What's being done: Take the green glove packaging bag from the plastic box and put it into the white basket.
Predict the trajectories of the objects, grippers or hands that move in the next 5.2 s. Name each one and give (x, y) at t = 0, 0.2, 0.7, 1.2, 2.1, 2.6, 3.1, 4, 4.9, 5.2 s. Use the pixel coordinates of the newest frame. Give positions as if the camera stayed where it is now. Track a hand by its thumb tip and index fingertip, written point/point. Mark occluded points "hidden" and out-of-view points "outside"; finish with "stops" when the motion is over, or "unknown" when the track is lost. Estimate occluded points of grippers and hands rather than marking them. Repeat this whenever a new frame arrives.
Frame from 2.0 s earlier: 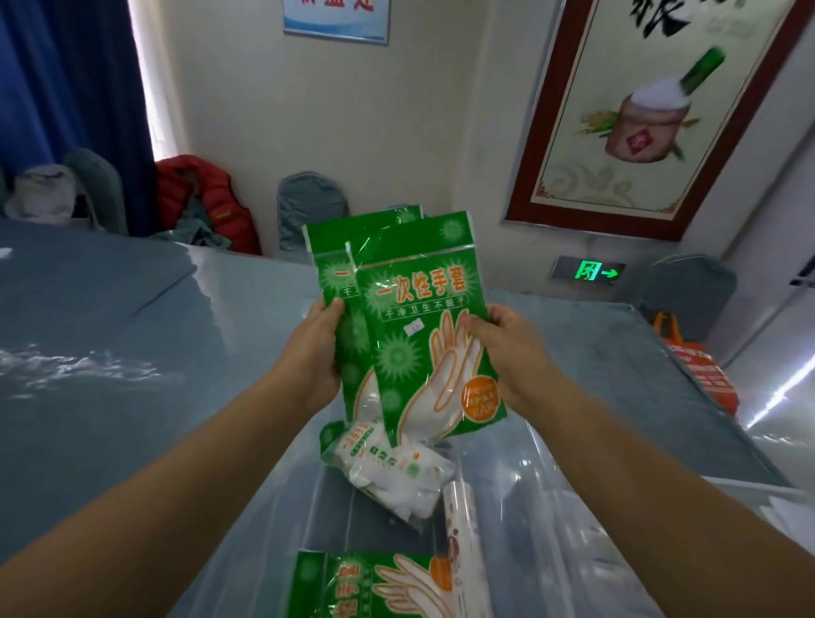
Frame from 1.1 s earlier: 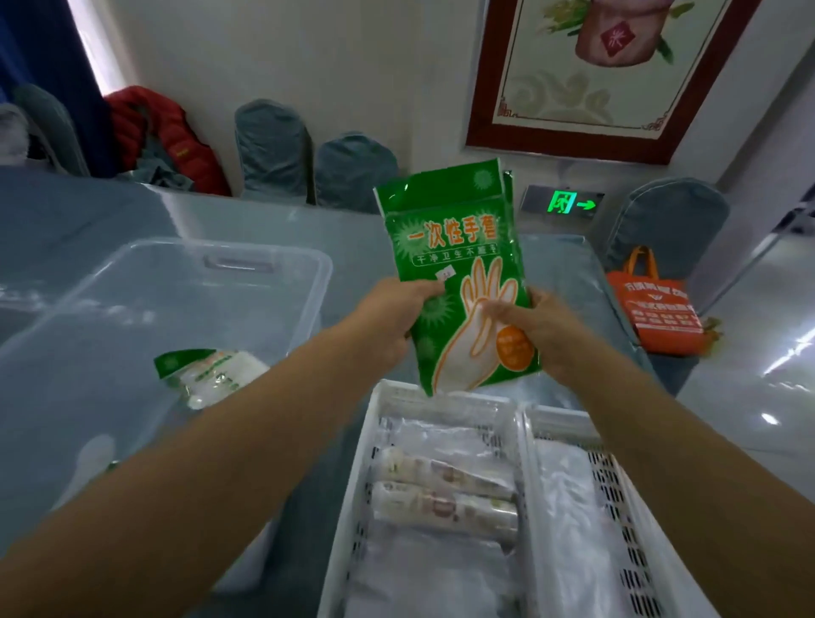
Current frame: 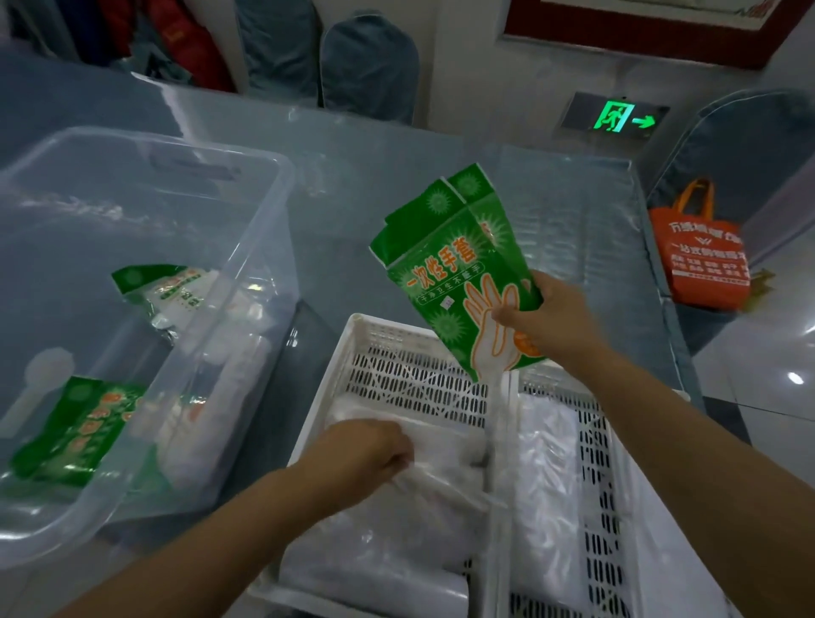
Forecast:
pair of green glove packs: (461, 278) (414, 332) (413, 381) (411, 369) (410, 370) (411, 371) (404, 379) (380, 366) stops
green glove pack: (189, 303) (189, 303) (189, 303) (189, 303) (189, 303) (189, 303) (189, 303) (162, 315) (182, 251) (149, 170)
thin clear plastic bag: (414, 491) (425, 507) (416, 514) (420, 479) (414, 477) (417, 481) (409, 496) hidden hidden (395, 494)
white bag roll with printed label: (420, 484) (418, 489) (412, 502) (405, 514) stops
left hand: (409, 450)/(413, 453) (401, 479)/(405, 479) (406, 459)/(412, 458) (399, 429)/(402, 433) (396, 417)/(398, 424) (397, 421)/(397, 432) (381, 469)/(390, 459) outside outside outside
right hand: (490, 312)/(501, 289) (451, 351)/(451, 323) (435, 388)/(433, 370) (430, 368)/(437, 328) (432, 318)/(421, 316) (454, 352)/(460, 334) (442, 327)/(446, 322) (55, 291)/(68, 288) (115, 230)/(91, 227) (34, 165)/outside

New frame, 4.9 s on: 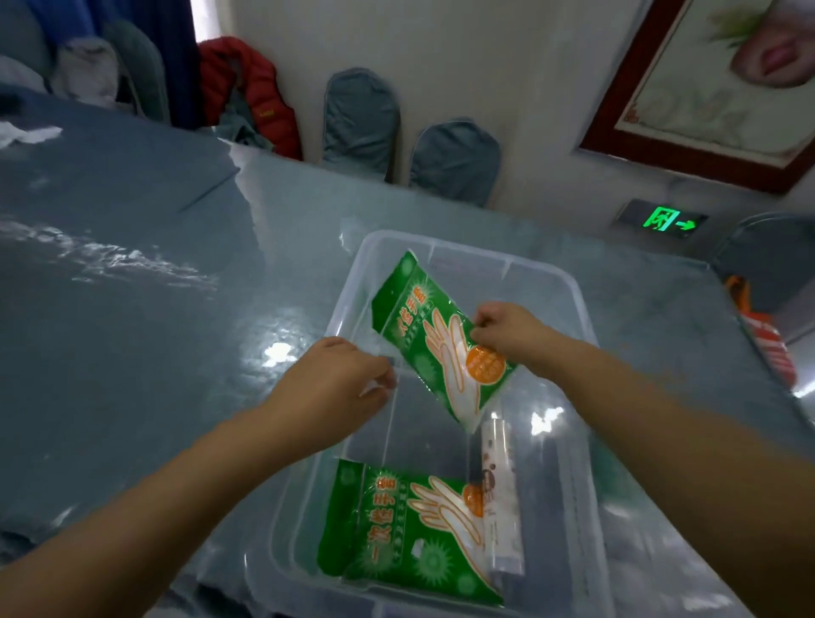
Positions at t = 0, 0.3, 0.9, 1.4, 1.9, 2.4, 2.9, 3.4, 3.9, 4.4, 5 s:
pair of green glove packs: (681, 464) (681, 464) (681, 464) (681, 464) (681, 464) (681, 464) (681, 464) (684, 432) (677, 432) (671, 434) (684, 437)
green glove pack: (441, 340) (506, 287) (646, 318) (662, 430) (663, 482) (660, 487) (659, 480) (664, 480) (671, 482) (675, 485) (706, 500)
thin clear plastic bag: hidden (708, 589) (708, 589) (708, 589) (708, 589) (708, 589) (708, 589) (708, 589) (708, 589) (708, 589) (688, 601)
left hand: (392, 381)/(401, 373) (447, 280)/(389, 244) (609, 265)/(641, 265) (731, 405)/(706, 393) (717, 509)/(708, 479) (680, 505)/(688, 477) (666, 496)/(670, 438) (669, 504)/(658, 430) (674, 505)/(657, 430) (648, 470)/(626, 422) outside/(697, 560)
right hand: (475, 336)/(476, 336) (581, 312)/(577, 310) (733, 362)/(736, 348) (736, 442)/(736, 437) (710, 492)/(704, 482) (696, 433)/(686, 428) (694, 432)/(694, 434) (706, 415)/(691, 414) (718, 432)/(702, 426) (716, 452)/(714, 447) outside/(704, 566)

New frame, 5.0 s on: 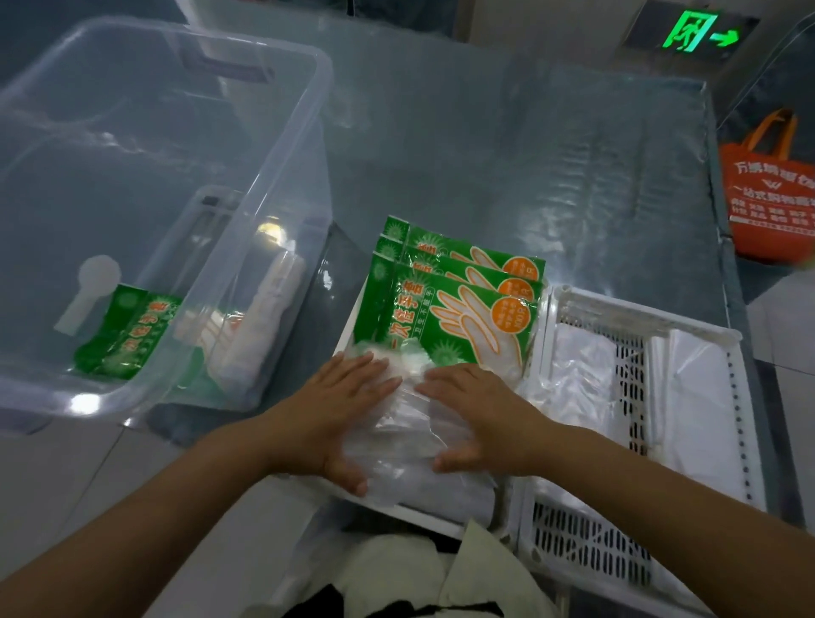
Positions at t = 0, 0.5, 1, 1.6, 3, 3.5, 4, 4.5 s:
thin clear plastic bag: (405, 414) (412, 405) (429, 340) (427, 325) (457, 329) (446, 306) (423, 326) (445, 332)
white bag roll with printed label: (426, 421) (426, 421) (426, 421) (435, 436) (423, 440) stops
left hand: (371, 491)/(399, 374) (378, 435)/(391, 412) (414, 316)/(421, 282) (411, 459)/(413, 439) (424, 407)/(436, 364) (427, 342)/(434, 317) (427, 382)/(433, 371) (416, 362)/(440, 302)
right hand: (428, 464)/(414, 382) (448, 450)/(438, 421) (473, 342)/(474, 334) (477, 330)/(465, 313) (470, 306)/(476, 257) (474, 343)/(458, 309) (475, 345)/(455, 328) (454, 369)/(441, 341)

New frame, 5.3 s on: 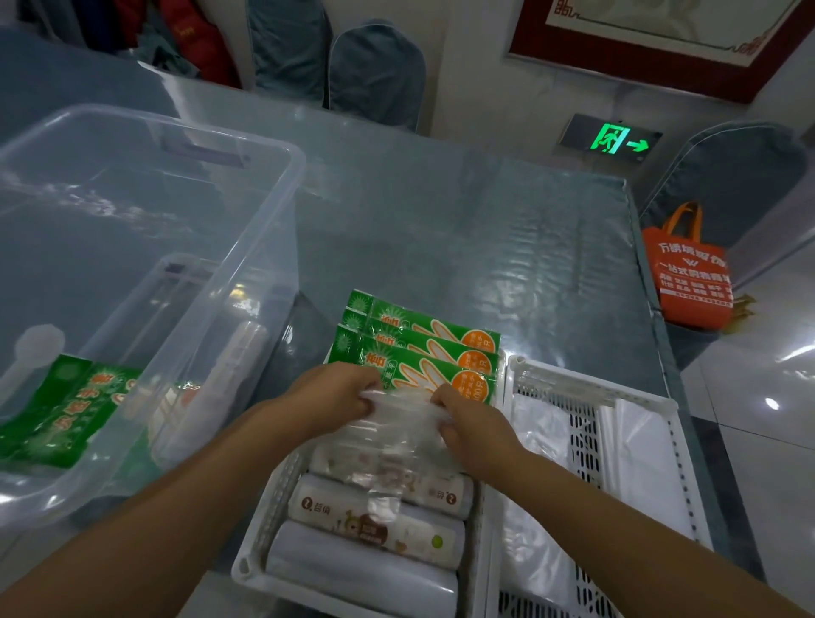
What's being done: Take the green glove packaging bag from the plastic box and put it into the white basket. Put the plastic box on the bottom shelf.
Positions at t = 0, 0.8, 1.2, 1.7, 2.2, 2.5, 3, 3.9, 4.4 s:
clear plastic storage box: (138, 306) (138, 306) (138, 306) (138, 306) (138, 306) (138, 306) (138, 306) (211, 307) (344, 309)
left hand: (372, 400)/(380, 389) (368, 430)/(385, 422) (364, 389)/(368, 387) (379, 437)/(387, 388) (378, 429)/(385, 376) (364, 403)/(376, 350) (127, 304)/(149, 250) outside outside
right hand: (435, 420)/(430, 401) (445, 435)/(441, 434) (441, 430)/(445, 404) (431, 441)/(421, 414) (433, 440)/(435, 398) (443, 404)/(432, 372) (272, 312)/(258, 281) (160, 315)/(192, 305) outside

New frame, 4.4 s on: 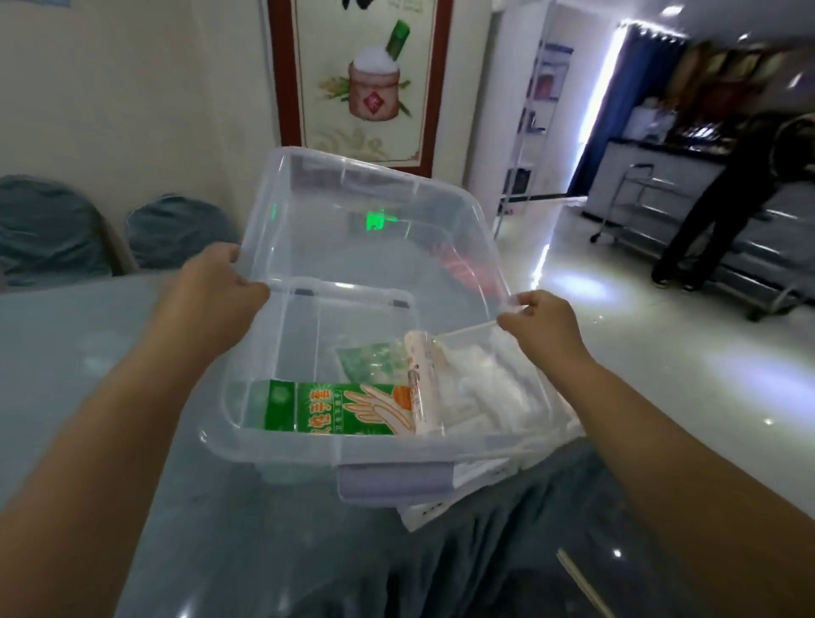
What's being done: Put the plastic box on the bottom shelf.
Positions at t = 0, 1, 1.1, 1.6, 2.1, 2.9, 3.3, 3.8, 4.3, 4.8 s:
clear plastic storage box: (382, 325) (788, 401) (787, 394) (738, 350) (712, 331) (656, 284) (636, 266) (605, 239) (590, 220) (571, 205)
left hand: (262, 280)/(242, 248) (758, 339)/(742, 325) (753, 330)/(736, 310) (712, 289)/(698, 276) (705, 282)/(692, 273) (646, 240)/(638, 238) (632, 227)/(624, 225) (604, 206)/(597, 205) (584, 189)/(579, 189) (568, 176)/(567, 174)
right hand: (499, 319)/(506, 303) outside outside outside (806, 302)/(808, 299) (712, 246)/(713, 246) (684, 230)/(685, 230) (645, 207)/(644, 206) (622, 193)/(621, 193) (598, 179)/(598, 176)

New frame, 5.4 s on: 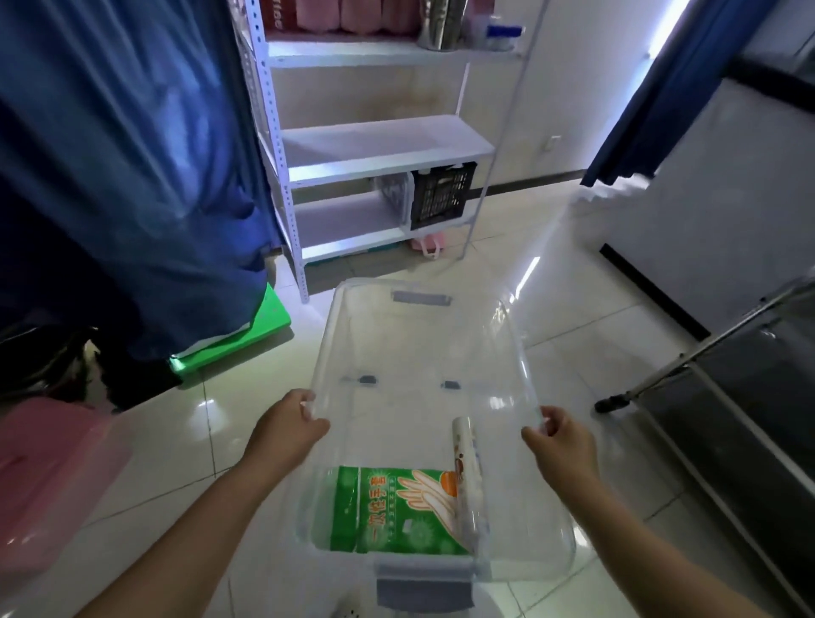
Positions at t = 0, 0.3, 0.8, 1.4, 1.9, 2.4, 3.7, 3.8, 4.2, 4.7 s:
clear plastic storage box: (427, 431) (432, 311) (407, 222) (360, 216) (349, 214) (351, 211) (348, 216) (349, 216) (342, 205) (339, 208)
clear plastic lid: (396, 196) (396, 196) (396, 196) (396, 196) (396, 196) (396, 196) (385, 209) (383, 210) (369, 218) (350, 226)
left hand: (325, 421)/(314, 396) (359, 308)/(351, 294) (357, 227)/(346, 222) (323, 224)/(314, 220) (316, 215)/(311, 213) (319, 218)/(316, 219) (323, 239)/(318, 239) (322, 240)/(316, 240) (315, 229)/(317, 220) (320, 228)/(317, 230)
right hand: (523, 430)/(529, 414) (503, 310)/(506, 301) (457, 212)/(458, 208) (399, 207)/(399, 203) (380, 203)/(381, 197) (376, 197)/(380, 194) (367, 203)/(376, 199) (363, 205)/(372, 199) (343, 230)/(340, 215) (332, 243)/(322, 230)

